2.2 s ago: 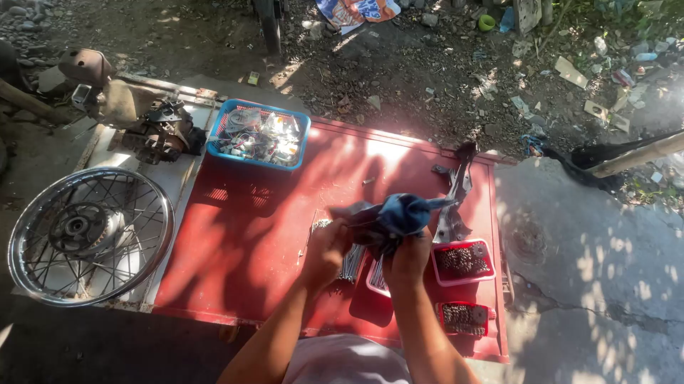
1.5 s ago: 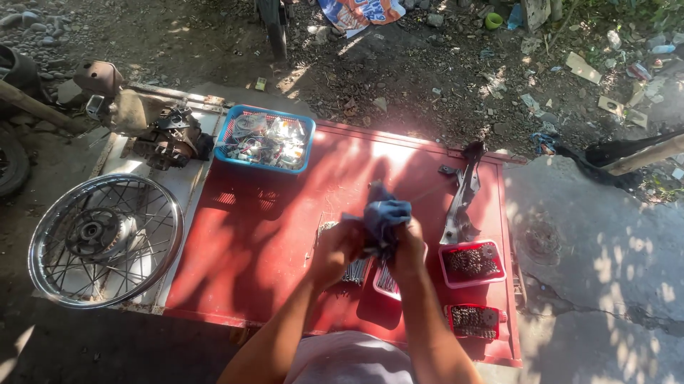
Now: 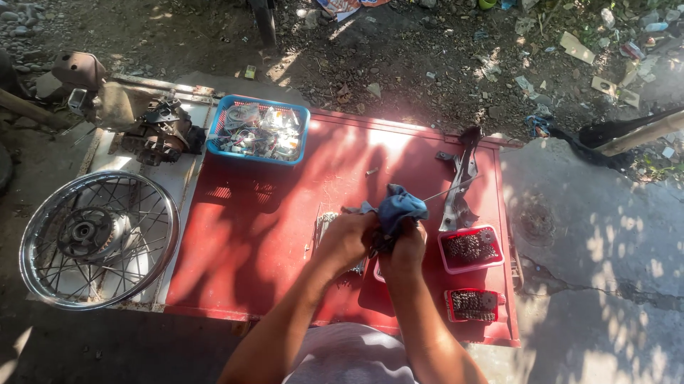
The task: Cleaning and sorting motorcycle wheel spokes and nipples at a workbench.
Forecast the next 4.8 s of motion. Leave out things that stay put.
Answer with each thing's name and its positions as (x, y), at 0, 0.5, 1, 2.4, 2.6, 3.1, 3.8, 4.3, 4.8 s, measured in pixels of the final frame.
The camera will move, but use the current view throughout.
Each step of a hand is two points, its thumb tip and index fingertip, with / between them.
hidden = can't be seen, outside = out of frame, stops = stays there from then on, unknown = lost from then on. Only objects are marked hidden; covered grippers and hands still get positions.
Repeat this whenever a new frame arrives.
blue cleaning rag: (397, 213) (389, 217) (369, 217) (436, 225) (406, 236) (390, 257) (392, 255) (372, 254) (357, 257)
metal wheel spoke: (433, 196) hidden hidden (407, 224) hidden hidden hidden hidden hidden
left hand: (376, 231)/(379, 231) (369, 241)/(372, 238) (353, 234)/(358, 228) (386, 227)/(389, 246) (399, 224)/(404, 244) (395, 223)/(391, 241) (396, 241)/(390, 246) (367, 251)/(368, 255) (341, 226)/(344, 239)
right hand: (400, 214)/(393, 217) (392, 220)/(377, 218) (363, 212)/(362, 220) (446, 224)/(439, 218) (413, 241)/(409, 232) (385, 256)/(380, 242) (395, 251)/(398, 246) (374, 240)/(374, 241) (357, 253)/(362, 255)

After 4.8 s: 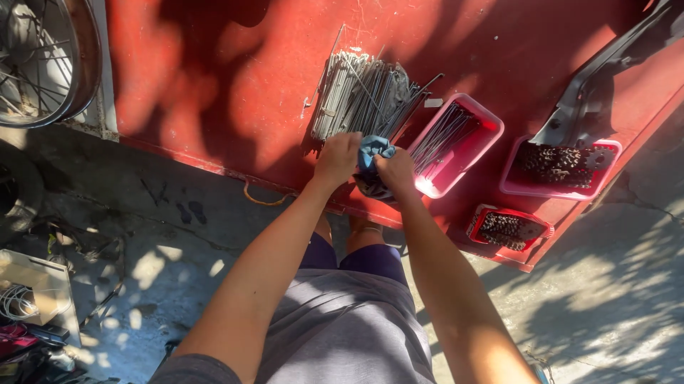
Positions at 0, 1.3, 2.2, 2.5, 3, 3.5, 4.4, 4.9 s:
blue cleaning rag: (373, 162) (402, 154) (376, 244) (376, 279) (362, 273) (385, 365) (388, 304) (393, 368)
metal wheel spoke: hidden (368, 149) (311, 214) (338, 230) (347, 241) (347, 257) (347, 281) (357, 320)
left hand: (356, 131)/(357, 146) (359, 148)/(362, 144) (324, 251)/(324, 223) (355, 273)/(353, 241) (342, 233)/(359, 239) (353, 267)/(359, 280) (352, 311)/(322, 286) (335, 309)/(331, 297)
right hand: (375, 157)/(382, 158) (420, 156)/(415, 153) (383, 254)/(371, 231) (378, 293)/(384, 254) (323, 316)/(317, 314) (372, 365)/(365, 343) (391, 283)/(378, 281) (408, 339)/(390, 357)

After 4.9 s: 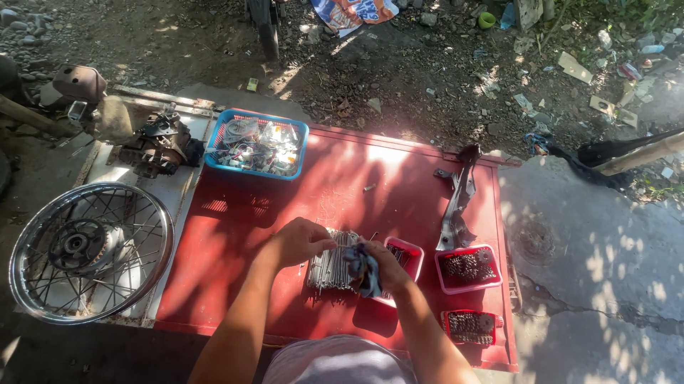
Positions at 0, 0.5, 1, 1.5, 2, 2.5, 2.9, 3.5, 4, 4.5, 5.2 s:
blue cleaning rag: (362, 268) (351, 269) (370, 234) (356, 256) (362, 236) (369, 254) (360, 244) (356, 268) (367, 250) (374, 256) (392, 271)
metal wheel spoke: (340, 246) (332, 243) (353, 234) (318, 229) (350, 237) (345, 239) hidden hidden hidden (360, 253) (350, 259)
left hand: (330, 246)/(328, 251) (326, 241)/(325, 238) (343, 229)/(349, 239) (327, 220)/(325, 223) (343, 242)/(338, 253) (338, 221)/(336, 247) (352, 253)/(340, 266) (336, 225)/(318, 244) (349, 227)/(340, 248) (363, 264)/(348, 264) (357, 265)/(351, 262)
right hand: (361, 240)/(359, 261) (342, 244)/(353, 263) (383, 208)/(369, 232) (350, 234)/(364, 250) (365, 221)/(374, 236) (368, 228)/(362, 240) (358, 224)/(368, 245) (342, 248)/(359, 261) (367, 219)/(364, 241) (367, 234)/(381, 254) (380, 256)/(398, 273)

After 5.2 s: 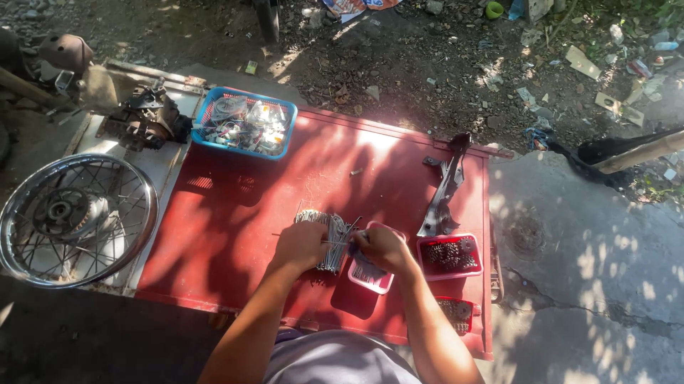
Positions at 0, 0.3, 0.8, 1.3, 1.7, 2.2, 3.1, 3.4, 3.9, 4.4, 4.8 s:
blue cleaning rag: (361, 254) (361, 225) (330, 210) (312, 203) (333, 202) (333, 205) (334, 195) (345, 194) (326, 201) (332, 191) (348, 188)
metal wheel spoke: (321, 240) (342, 224) (302, 210) (290, 198) (301, 192) (321, 210) (328, 204) (331, 203) (342, 183) (342, 185) (332, 217)
left hand: (328, 247)/(323, 244) (341, 229)/(334, 229) (301, 213)/(305, 218) (281, 200)/(286, 200) (282, 198)/(288, 198) (315, 211)/(324, 227) (329, 203)/(340, 216) (335, 210)/(338, 223) (329, 214)/(335, 222) (331, 201)/(336, 220) (332, 216)/(333, 239)
right hand: (350, 238)/(368, 257) (365, 203)/(371, 225) (335, 185)/(338, 215) (328, 174)/(323, 201) (350, 186)/(335, 189) (340, 194)/(337, 185) (340, 180)/(334, 195) (356, 176)/(343, 181) (334, 185)/(321, 197) (328, 179)/(332, 165) (360, 163)/(346, 175)

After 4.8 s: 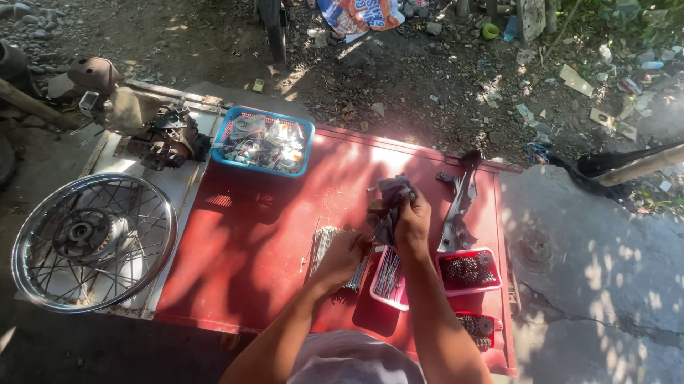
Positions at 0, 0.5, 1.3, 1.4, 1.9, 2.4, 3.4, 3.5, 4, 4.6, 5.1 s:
blue cleaning rag: (389, 206) (387, 207) (370, 206) (362, 205) (365, 205) (351, 253) (327, 287) (333, 281) (339, 292) (383, 306) (400, 305)
metal wheel spoke: (370, 235) (374, 217) (380, 191) (376, 191) (360, 201) (344, 211) (302, 223) (304, 219) (323, 240) (325, 224) (392, 255)
left hand: (366, 233)/(368, 256) (370, 231)/(376, 248) (361, 223)/(368, 236) (357, 221)/(361, 231) (357, 227)/(358, 241) (325, 209)/(327, 200) (285, 186)/(283, 194) (285, 186)/(287, 196) (314, 221)/(313, 214) (328, 215)/(337, 221) (396, 258)/(393, 259)
right hand: (400, 182)/(387, 194) (397, 189)/(386, 202) (377, 191)/(362, 203) (367, 188)/(355, 204) (380, 190)/(369, 205) (342, 228)/(339, 243) (317, 270)/(307, 263) (330, 249)/(316, 260) (335, 266)/(324, 266) (374, 282)/(374, 302) (402, 286)/(386, 283)

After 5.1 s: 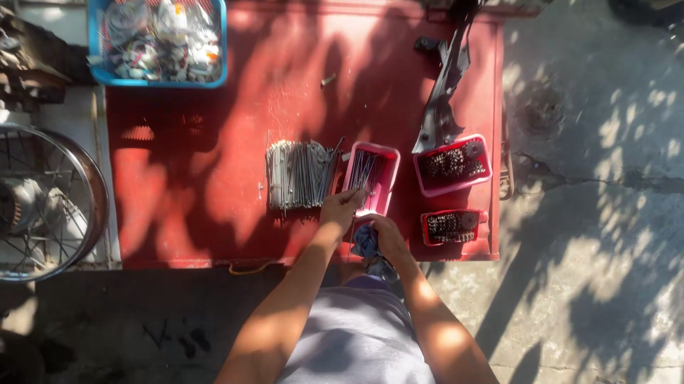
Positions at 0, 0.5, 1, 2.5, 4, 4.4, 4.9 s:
blue cleaning rag: (370, 249) (374, 237) (368, 208) (307, 205) (337, 204) (319, 184) (229, 214)
metal wheel spoke: hidden hidden hidden hidden (305, 216) (285, 204) (216, 216)
left hand: (365, 190)/(362, 189) (372, 199)/(369, 196) (359, 190)/(357, 191) (299, 186)/(303, 182) (289, 227)/(300, 226) (272, 218)/(287, 220) (241, 235)/(247, 211)
right hand: (372, 227)/(353, 223) (362, 208)/(363, 212) (367, 188)/(367, 188) (300, 188)/(303, 182) (354, 174)/(350, 187) (343, 157)/(329, 165) (221, 223)/(237, 199)

